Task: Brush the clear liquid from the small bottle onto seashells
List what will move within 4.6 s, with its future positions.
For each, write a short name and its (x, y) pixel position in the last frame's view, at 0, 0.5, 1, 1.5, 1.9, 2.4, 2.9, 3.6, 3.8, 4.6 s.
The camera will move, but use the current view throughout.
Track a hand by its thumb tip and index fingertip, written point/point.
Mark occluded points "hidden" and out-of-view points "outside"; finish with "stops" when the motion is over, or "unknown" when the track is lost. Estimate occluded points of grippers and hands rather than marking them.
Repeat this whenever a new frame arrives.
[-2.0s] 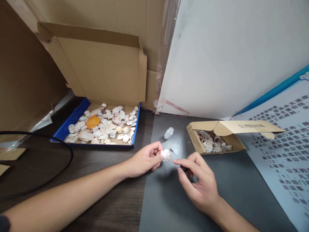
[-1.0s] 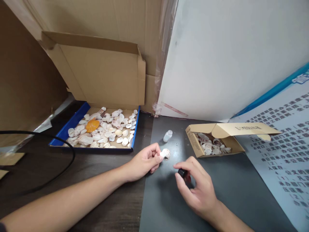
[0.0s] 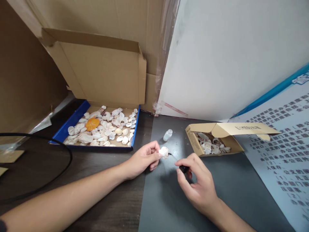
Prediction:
small white ribbed seashell: (164, 151) (161, 158) (161, 157) (161, 157) (162, 157) (162, 158) (163, 155) (163, 156) (161, 158) (158, 159)
black cap with applicator brush: (183, 168) (182, 168) (183, 170) (180, 173) stops
right hand: (180, 171)/(175, 168) (178, 171)/(174, 168) (179, 172)/(174, 170) (178, 174)/(174, 174) (177, 176)/(174, 177) (176, 176)/(173, 174) (177, 175)/(175, 176) (177, 174)/(174, 174) (176, 177)/(174, 180) (174, 175)/(173, 180)

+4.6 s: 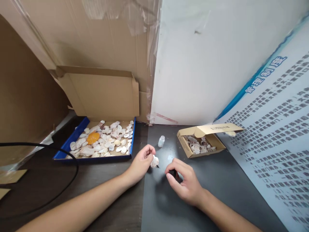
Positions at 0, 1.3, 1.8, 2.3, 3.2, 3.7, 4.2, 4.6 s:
black cap with applicator brush: (172, 172) (174, 127) (170, 130) (166, 129) (170, 129) (170, 128) (168, 127) (167, 130)
left hand: (156, 155)/(154, 155) (165, 145)/(163, 144) (167, 145)/(161, 146) (167, 146)/(159, 147) (167, 143)/(160, 145) (167, 145)/(160, 147) (168, 145)/(160, 147) (169, 147)/(160, 149)
right hand: (168, 173)/(167, 177) (169, 128)/(170, 132) (167, 133)/(166, 131) (168, 133)/(162, 129) (167, 132)/(171, 131) (167, 128)/(169, 131) (167, 129)/(164, 127) (167, 132)/(163, 130)

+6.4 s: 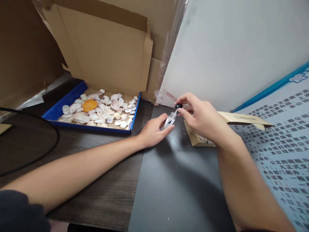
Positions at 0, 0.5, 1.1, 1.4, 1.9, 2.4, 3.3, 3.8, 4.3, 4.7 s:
black cap with applicator brush: (179, 106) (178, 106) (178, 110) (178, 112) (181, 109) (177, 107) (182, 113) (182, 108) (180, 110) (182, 112)
left hand: (174, 126)/(165, 127) (174, 127)/(165, 127) (173, 129)/(171, 125) (173, 127)/(167, 126) (173, 124)/(166, 125) (174, 128)/(166, 128) stops
right hand: (180, 110)/(177, 106) (176, 110)/(174, 106) (174, 112)/(177, 111) (173, 115)/(176, 112) (174, 113)/(181, 108) (177, 110)/(173, 108) (173, 114)/(184, 112) (176, 108)/(180, 109) (177, 113)/(180, 111) (176, 113)/(181, 111)

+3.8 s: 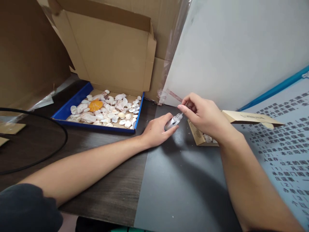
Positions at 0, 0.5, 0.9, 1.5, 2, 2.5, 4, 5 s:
black cap with applicator brush: (186, 107) (184, 109) (186, 111) (188, 109) (184, 106) (180, 107) (183, 106) (179, 109)
right hand: (180, 107)/(184, 109) (181, 112)/(184, 111) (180, 112)/(185, 110) (183, 111)/(186, 111) (184, 109)/(180, 107) (181, 111)/(175, 110) (178, 109)/(187, 110) (179, 112)/(173, 112)

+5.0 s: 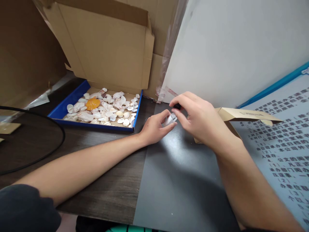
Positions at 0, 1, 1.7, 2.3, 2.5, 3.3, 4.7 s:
black cap with applicator brush: (177, 106) (188, 105) (183, 102) (182, 109) (185, 111) (200, 106) (194, 107)
right hand: (177, 110)/(171, 110) (180, 104)/(185, 107) (180, 104)/(179, 104) (175, 111)/(180, 109) (177, 111)/(184, 109) (192, 107)/(201, 108) (188, 110)/(194, 108)

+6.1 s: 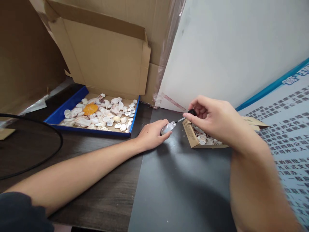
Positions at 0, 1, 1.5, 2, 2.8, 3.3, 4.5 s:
small white ribbed seashell: hidden hidden hidden hidden (148, 144) (153, 138) (154, 135)
black cap with applicator brush: (191, 113) (190, 114) (204, 103) (219, 100) (194, 122) (175, 139) (172, 143)
small clear bottle: (168, 128) (168, 128) (167, 127) (168, 116) stops
left hand: (171, 132)/(165, 131) (170, 133)/(166, 132) (170, 132)/(163, 132) (171, 121)/(167, 119) (151, 140)/(153, 138) (157, 140)/(154, 134) (158, 138)/(152, 140)
right hand: (185, 115)/(193, 114) (183, 116)/(191, 115) (197, 106)/(203, 105) (210, 101)/(213, 98) (190, 123)/(192, 120) (170, 139)/(169, 139) (164, 142)/(166, 142)

